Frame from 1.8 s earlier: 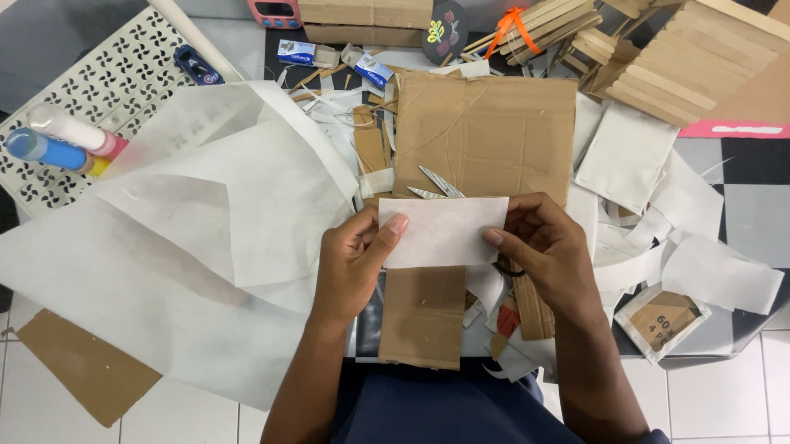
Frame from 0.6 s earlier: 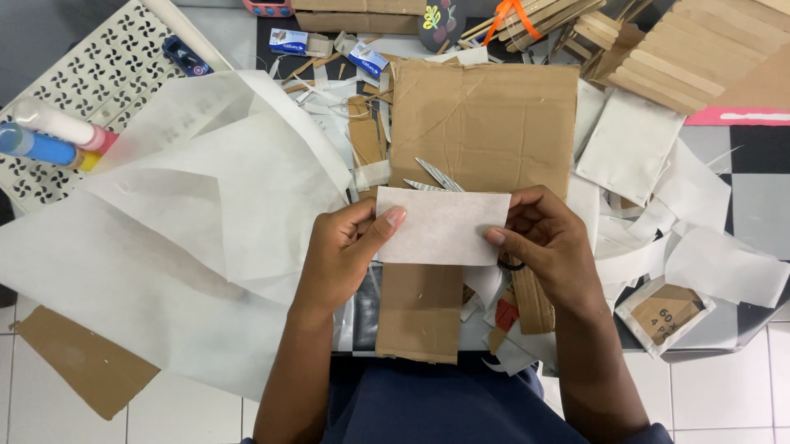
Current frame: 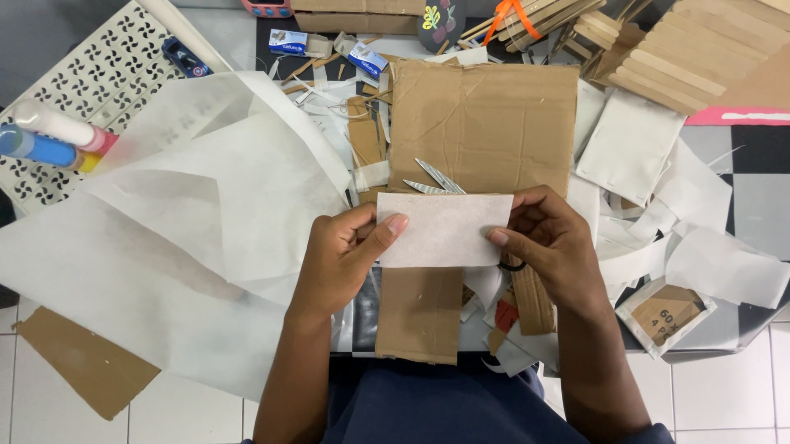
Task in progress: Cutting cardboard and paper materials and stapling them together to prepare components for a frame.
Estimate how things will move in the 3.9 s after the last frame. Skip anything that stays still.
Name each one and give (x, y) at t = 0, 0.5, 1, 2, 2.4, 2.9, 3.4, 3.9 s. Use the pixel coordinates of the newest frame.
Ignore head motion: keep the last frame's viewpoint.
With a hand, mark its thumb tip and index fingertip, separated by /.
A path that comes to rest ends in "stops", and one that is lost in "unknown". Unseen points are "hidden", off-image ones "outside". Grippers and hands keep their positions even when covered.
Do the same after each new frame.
white paper-covered cardboard rectangle: (444, 231) (443, 232) (444, 232) (443, 229) (452, 202) (438, 190) (433, 192) (320, 171)
left hand: (392, 221)/(390, 250) (393, 222)/(381, 256) (394, 221)/(383, 258) (394, 218)/(384, 254) (317, 200)/(408, 200) (451, 214)/(434, 199) (443, 218)/(427, 205) (343, 202)/(320, 183)
right hand: (493, 235)/(504, 211) (498, 239)/(507, 218) (496, 234)/(506, 215) (497, 231)/(505, 215) (503, 218)/(514, 204) (480, 221)/(493, 209) (474, 230)/(493, 213) (421, 261)/(421, 240)

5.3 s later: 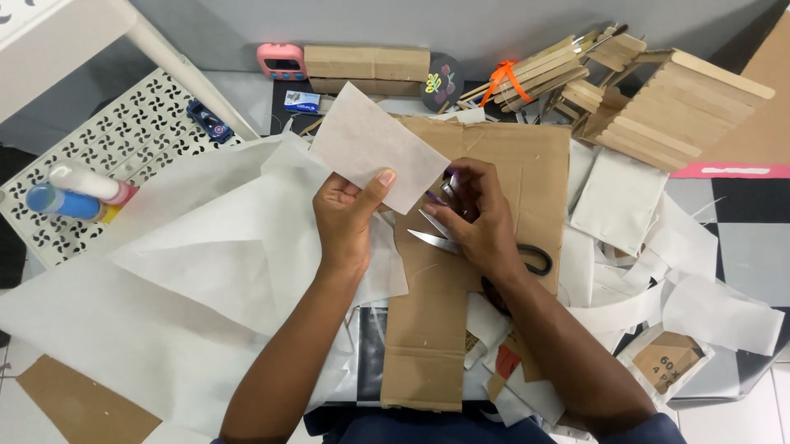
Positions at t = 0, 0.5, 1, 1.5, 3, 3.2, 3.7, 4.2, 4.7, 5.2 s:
white paper-covered cardboard rectangle: (379, 148) (373, 150) (387, 154) (394, 161) (453, 216) (453, 208) (427, 160) (395, 161) (404, 168) (405, 168)
small purple stapler: (454, 192) (430, 186) (425, 195) (427, 202) (504, 185) (514, 183) (495, 174) (445, 190) (437, 207) (433, 206)
left hand: (393, 168)/(376, 163) (383, 169)/(370, 165) (398, 175)/(384, 169) (403, 186)/(391, 176) (442, 236)/(422, 237) (434, 226)/(426, 223) (400, 190)/(401, 190) (411, 182)/(402, 171) (419, 193)/(407, 173) (417, 194)/(406, 170)
right hand: (429, 207)/(457, 167) (411, 210)/(434, 174) (424, 206)/(430, 178) (426, 215)/(430, 189) (470, 194)/(504, 163) (487, 190)/(506, 168) (476, 175)/(483, 169) (437, 202)/(448, 179) (438, 220)/(441, 189) (428, 217)/(437, 196)

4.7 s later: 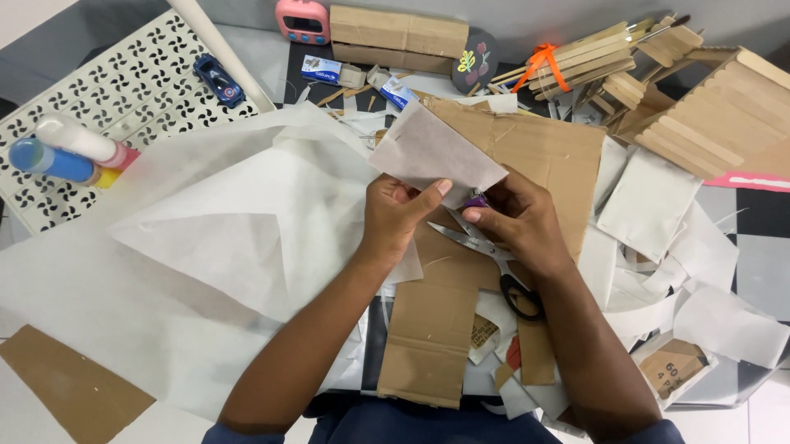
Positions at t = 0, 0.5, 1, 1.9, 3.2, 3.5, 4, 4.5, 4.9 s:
white paper-covered cardboard rectangle: (434, 154) (435, 154) (440, 160) (448, 145) (462, 158) (462, 158) (449, 142) (436, 169) (429, 152)
small purple stapler: (475, 202) (476, 202) (478, 200) (490, 196) (474, 194) (474, 193) (500, 183) (475, 201) (487, 191)
left hand: (450, 183)/(437, 160) (446, 184)/(435, 157) (450, 188)/(442, 165) (434, 165)/(416, 150) (452, 182)/(435, 162) (449, 182)/(434, 159) (441, 177)/(423, 154) (425, 167)/(414, 162) (424, 160)/(410, 150)
right hand: (466, 214)/(472, 180) (459, 210)/(469, 188) (466, 208)/(478, 198) (488, 199)/(482, 178) (472, 203)/(472, 182) (473, 199)/(473, 185) (510, 186)/(499, 160) (468, 222)/(472, 185) (481, 210)/(481, 174)

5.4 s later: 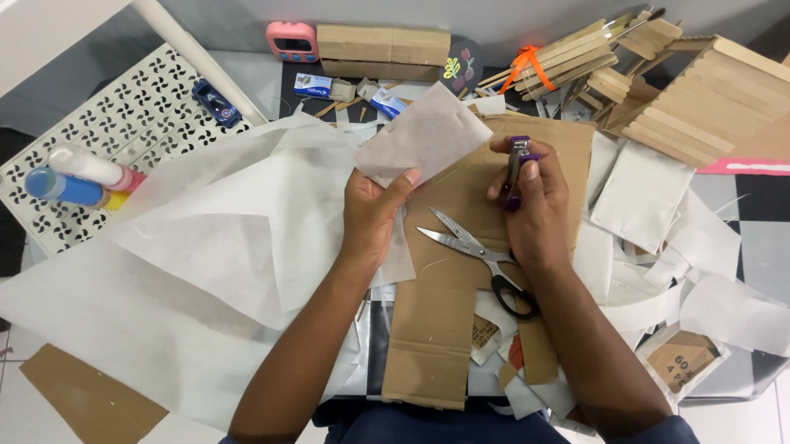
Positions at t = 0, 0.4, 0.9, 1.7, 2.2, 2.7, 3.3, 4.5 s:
white paper-covered cardboard rectangle: (422, 138) (438, 147) (448, 158) (453, 163) (436, 149) (422, 143) (417, 137) (420, 146)
small purple stapler: (517, 168) (481, 179) (465, 194) (467, 192) (513, 174) (478, 180) (472, 185) (474, 188)
left hand: (417, 167)/(401, 140) (432, 179)/(413, 155) (441, 187)/(425, 165) (447, 194)/(433, 167) (429, 180)/(411, 167) (414, 169)/(405, 156) (407, 169)/(402, 160) (400, 169)/(403, 159)
right hand: (533, 161)/(514, 140) (486, 189)/(483, 167) (463, 206)/(462, 185) (461, 199)/(467, 194) (518, 184)/(515, 150) (474, 199)/(476, 165) (472, 194)/(468, 171) (469, 200)/(476, 172)

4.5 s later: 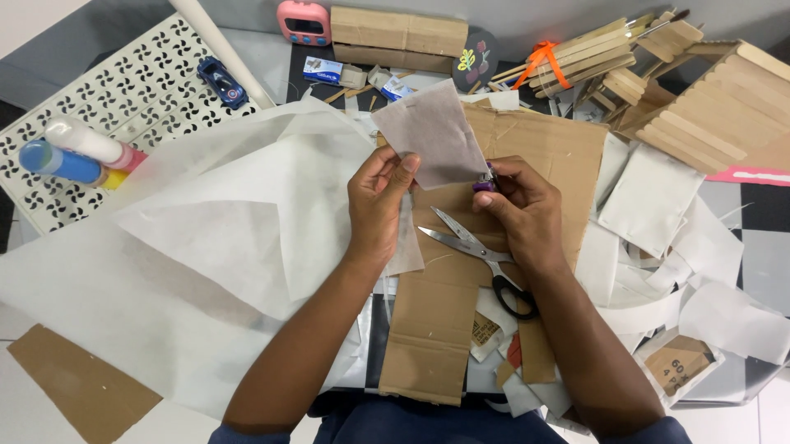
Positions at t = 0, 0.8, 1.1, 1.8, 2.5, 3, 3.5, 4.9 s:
white paper-covered cardboard rectangle: (433, 137) (432, 138) (435, 138) (442, 140) (442, 143) (443, 144) (413, 131) (424, 120)
small purple stapler: (485, 183) (484, 183) (486, 178) (452, 201) (453, 200) (454, 200) (503, 186) (491, 173)
left hand: (413, 159)/(414, 149) (414, 160)/(415, 151) (416, 161)/(415, 152) (428, 166)/(423, 162) (425, 168)/(420, 168) (426, 170)/(420, 166) (422, 160)/(398, 142) (443, 171)/(425, 145)
right hand: (479, 195)/(487, 167) (481, 192)/(487, 169) (486, 187)/(487, 169) (445, 215)/(456, 189) (449, 211)/(463, 197) (450, 207)/(467, 200) (508, 200)/(496, 165) (493, 184)/(489, 153)

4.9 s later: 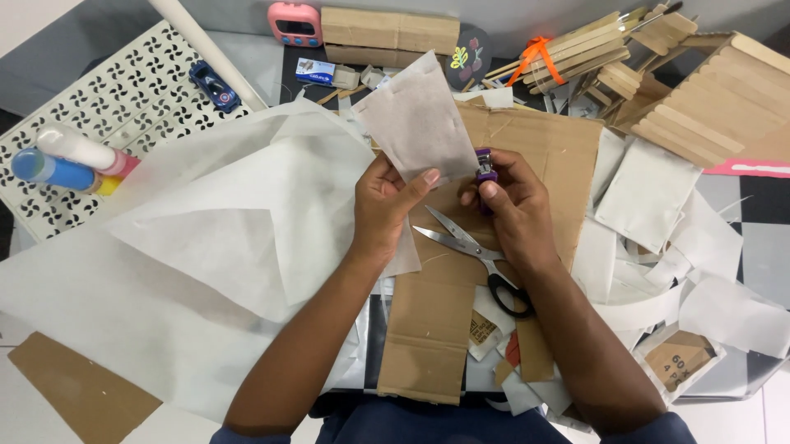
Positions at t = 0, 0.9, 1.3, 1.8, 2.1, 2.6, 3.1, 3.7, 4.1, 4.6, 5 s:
white paper-covered cardboard rectangle: (416, 121) (423, 127) (423, 125) (426, 133) (427, 135) (418, 140) (418, 142) (420, 146) (422, 146) (425, 148) (405, 126)
small purple stapler: (485, 173) (477, 180) (479, 180) (480, 181) (481, 182) (472, 186) (441, 208) (439, 207) (440, 205) (444, 202) (493, 169)
left hand: (437, 171)/(419, 145) (443, 178)/(424, 150) (439, 176)/(424, 150) (441, 179)/(427, 157) (442, 181)/(428, 161) (427, 169)/(416, 149) (426, 174)/(418, 157) (427, 176)/(418, 165) (429, 176)/(422, 164) (431, 179)/(423, 166) (413, 156)/(406, 143)
right hand: (487, 184)/(483, 153) (476, 189)/(474, 159) (476, 190)/(477, 163) (480, 191)/(482, 166) (480, 190)/(482, 170) (470, 200)/(469, 176) (434, 219)/(442, 184) (428, 220)/(441, 197) (430, 219)/(449, 206) (433, 213)/(452, 215) (467, 186)/(483, 154)

